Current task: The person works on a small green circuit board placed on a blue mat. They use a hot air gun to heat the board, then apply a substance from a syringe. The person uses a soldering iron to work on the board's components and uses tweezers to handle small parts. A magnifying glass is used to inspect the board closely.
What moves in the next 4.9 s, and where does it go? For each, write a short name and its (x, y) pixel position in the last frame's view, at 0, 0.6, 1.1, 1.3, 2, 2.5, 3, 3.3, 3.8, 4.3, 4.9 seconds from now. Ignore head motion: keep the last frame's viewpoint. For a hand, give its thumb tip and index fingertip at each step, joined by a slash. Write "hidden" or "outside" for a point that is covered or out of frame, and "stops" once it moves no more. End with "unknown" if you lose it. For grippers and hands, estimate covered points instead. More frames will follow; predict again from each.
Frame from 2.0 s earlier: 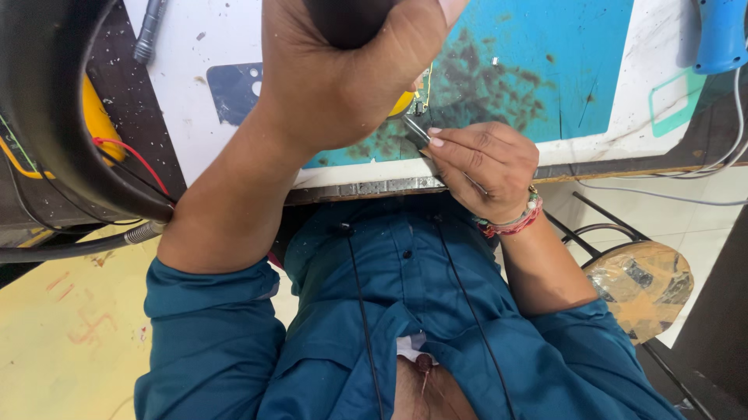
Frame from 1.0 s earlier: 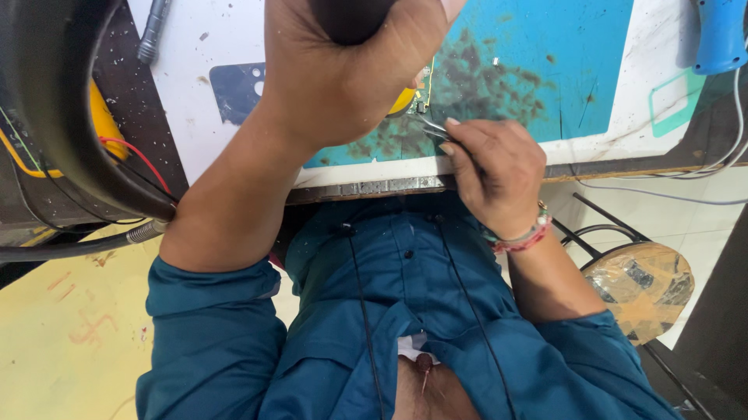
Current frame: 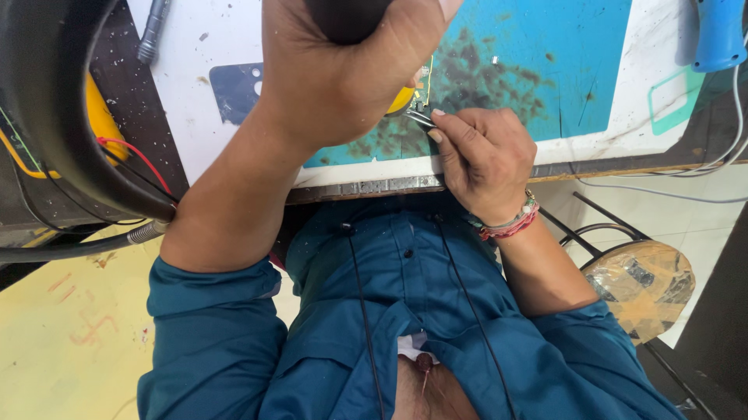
black and yellow hot air gun: (353, 23) (357, 95) (316, 100) (302, 97) outside outside outside stops
metal tweezers: (423, 119) (512, 87) (483, 109) (538, 86) (514, 89) (509, 93) (496, 87) (427, 24) (405, 102) (416, 120) (626, 105)
small green circuit board: (423, 86) (423, 86) (423, 86) (423, 86) (423, 86) (423, 86) (423, 86) (412, 78) (386, 130) (386, 139) (387, 127)
tiny dark metal component: hidden (490, 68) (456, 59) stops
left hand: outside/(438, 30) (376, 43)/(377, 65) (287, 47)/(322, 63) (279, 40)/(304, 91) outside outside (327, 173)/(307, 159) (323, 179)/(313, 165) (330, 185)/(322, 175) (340, 185)/(334, 175) (260, 175)/(199, 156)
right hand: (435, 130)/(437, 114) (520, 97)/(529, 85) (496, 125)/(497, 116) (551, 100)/(553, 75) (510, 95)/(525, 78) (504, 100)/(517, 83) (485, 84)/(484, 68) (421, 33)/outside (395, 109)/(392, 68) (417, 124)/(409, 87) (620, 89)/(621, 80)

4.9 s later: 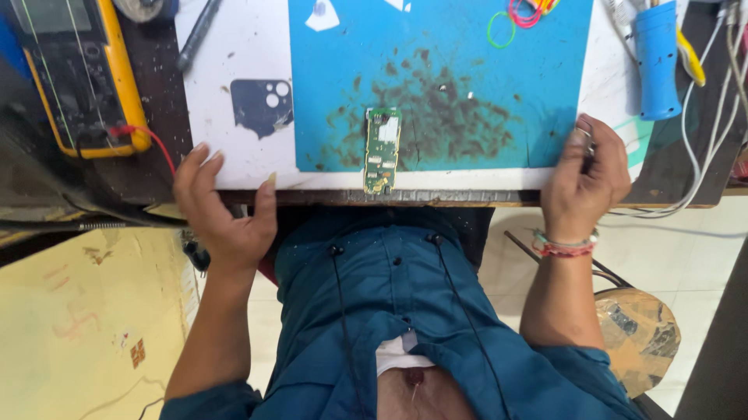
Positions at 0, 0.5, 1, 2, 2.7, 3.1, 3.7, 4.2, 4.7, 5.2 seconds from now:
metal tweezers: (588, 146) (648, 171) (651, 131) (656, 65) (663, 196) (658, 201) (655, 204) (534, 199) (513, 134) (511, 129)
folded banknote: hidden hidden hidden (576, 61) (584, 74) stops
white work board with blue mat: (427, 64) (427, 64) (427, 64) (427, 64) (432, 77) (431, 83) (432, 74) stops
left hand: (268, 181)/(218, 158) (263, 173)/(209, 152) (262, 185)/(217, 166) (263, 188)/(225, 168) (257, 205)/(199, 186) (258, 216)/(197, 182) (259, 230)/(195, 189) (381, 232)/(344, 166) (409, 208)/(379, 112) (411, 212)/(383, 114)
right hand: (582, 132)/(583, 125) (627, 140)/(632, 129) (640, 79)/(628, 90) (621, 36)/(636, 65) (640, 184)/(653, 168) (630, 189)/(646, 169) (624, 189)/(644, 176) (519, 175)/(523, 159) (472, 116)/(481, 100) (477, 112)/(482, 98)

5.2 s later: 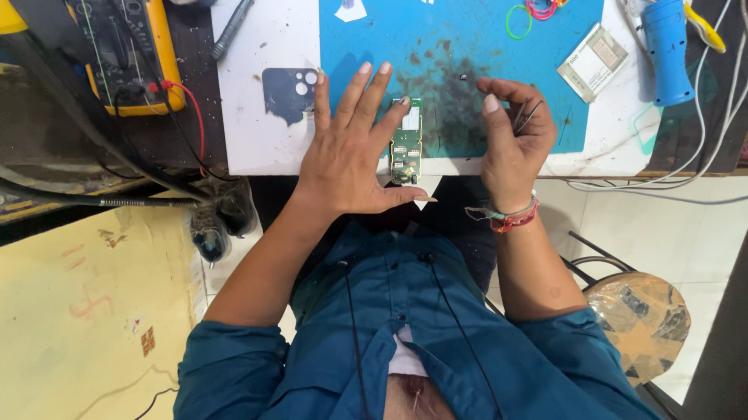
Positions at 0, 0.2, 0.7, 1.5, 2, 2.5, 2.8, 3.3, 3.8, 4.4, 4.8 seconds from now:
metal tweezers: (526, 117) (552, 108) (702, 55) (408, 151) (398, 154) (394, 142) (401, 149) (406, 127) (408, 127) (430, 116) (413, 163)
small green circuit board: (406, 140) (404, 140) (406, 139) (397, 165) (397, 165) (392, 164) (394, 169) (401, 158) (400, 162) (398, 160) (393, 166)
blue cylindrical needle-tipped tool: (667, 51) (667, 51) (683, 38) (407, 120) (397, 133) (389, 126) (392, 130) (399, 109) (398, 105) (404, 87) (393, 136)
left hand: (427, 198)/(400, 102) (426, 200)/(400, 101) (425, 187)/(388, 122) (387, 230)/(349, 181) (372, 233)/(361, 225) (394, 208)/(390, 195) (401, 209)/(394, 193) (402, 205)/(402, 195) (405, 215)/(403, 200) stops
right hand: (492, 100)/(497, 87) (522, 93)/(522, 83) (664, 76)/(696, 45) (410, 158)/(409, 111) (394, 161)/(400, 116) (395, 160)/(397, 117) (394, 160)/(399, 114) (397, 145)/(407, 101) (394, 141)/(408, 97) (409, 121)/(417, 83) (407, 167)/(408, 129)

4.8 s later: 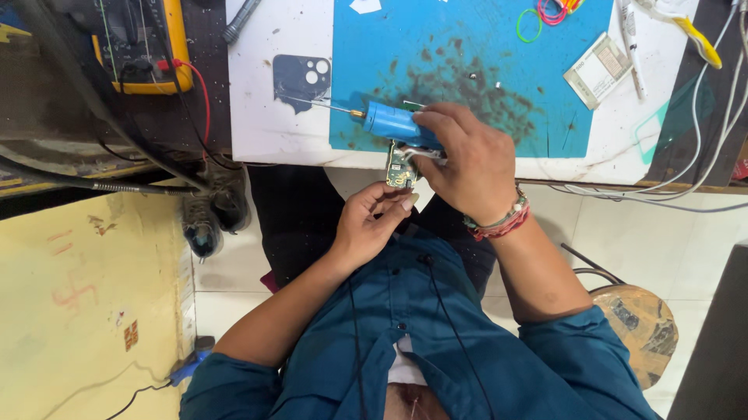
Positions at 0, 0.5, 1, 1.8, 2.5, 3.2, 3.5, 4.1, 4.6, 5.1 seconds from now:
black and yellow hot air gun: (56, 41) (56, 41) (56, 41) (47, 44) (25, 19) (38, 27) (32, 24) (39, 25) (39, 34) (51, 42)
metal tweezers: (423, 152) (424, 159) (499, 188) (503, 230) (518, 170) (532, 113) (565, 109) (605, 121) (569, 136) (580, 136)
left hand: (411, 203)/(412, 193) (408, 205)/(412, 190) (396, 212)/(399, 211) (91, 80)/(87, 81) (82, 69)/(75, 69) (96, 70)/(79, 64) (84, 71)/(83, 73) (83, 65)/(82, 68) (85, 76)/(80, 72) (92, 74)/(84, 72)
right hand: (416, 156)/(420, 117) (414, 163)/(421, 113) (468, 160)/(494, 136) (475, 203)/(488, 192) (518, 80)/(530, 57) (509, 123)/(516, 105) (538, 108)/(541, 87) (578, 126)/(601, 93) (552, 127)/(555, 112) (555, 135)/(563, 118)

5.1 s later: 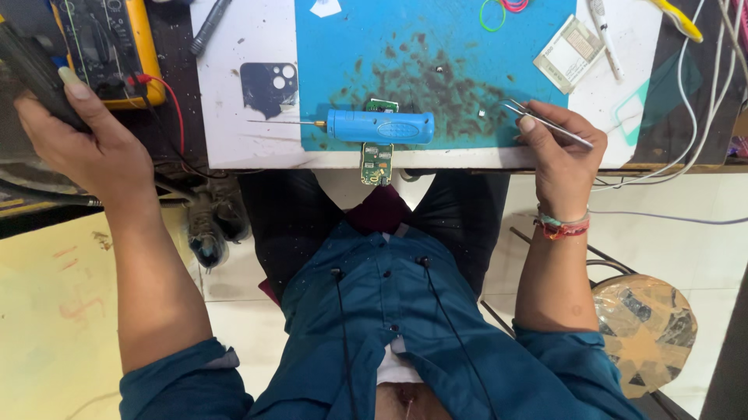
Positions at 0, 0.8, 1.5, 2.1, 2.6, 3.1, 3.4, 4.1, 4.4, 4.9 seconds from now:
black and yellow hot air gun: (33, 70) (42, 85) (47, 92) (21, 173) (324, 228) (365, 183) stops
metal tweezers: (549, 124) (534, 126) (533, 126) (538, 129) (537, 138) (484, 191) (444, 186) (439, 181) stops
tiny silver connector: (482, 113) (482, 113) (478, 117) (483, 115) (483, 115) (431, 176) (393, 175) stops
left hand: (76, 98)/(69, 97) (69, 104)/(60, 84) (62, 93)/(51, 76) outside/(34, 148) (356, 218)/(335, 195) (380, 181)/(377, 169) (380, 178)/(381, 170) (381, 173)/(382, 168) stops
right hand: (525, 125)/(531, 108) (509, 129)/(516, 115) (509, 128)/(514, 116) (514, 129)/(521, 118) (513, 133)/(520, 123) (465, 191)/(471, 178) (425, 190)/(428, 179) (415, 183)/(420, 172) stops

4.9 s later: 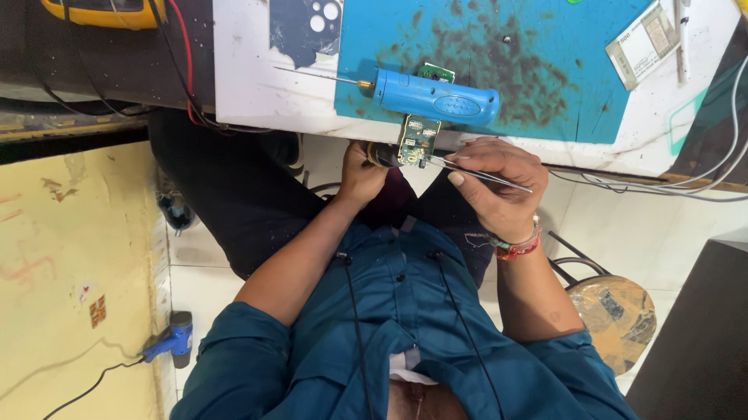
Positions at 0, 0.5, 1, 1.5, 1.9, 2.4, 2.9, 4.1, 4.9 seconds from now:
metal tweezers: (482, 175) (480, 173) (481, 173) (481, 174) (481, 177) (481, 180) (475, 182) (459, 185) (456, 185)
right hand: (452, 173)/(461, 163) (451, 171)/(459, 162) (451, 171)/(460, 162) (451, 173)/(460, 163) (453, 175)/(460, 165) (451, 177)/(458, 166) (445, 181)/(455, 170) (432, 185)/(442, 174) (429, 186)/(440, 174)

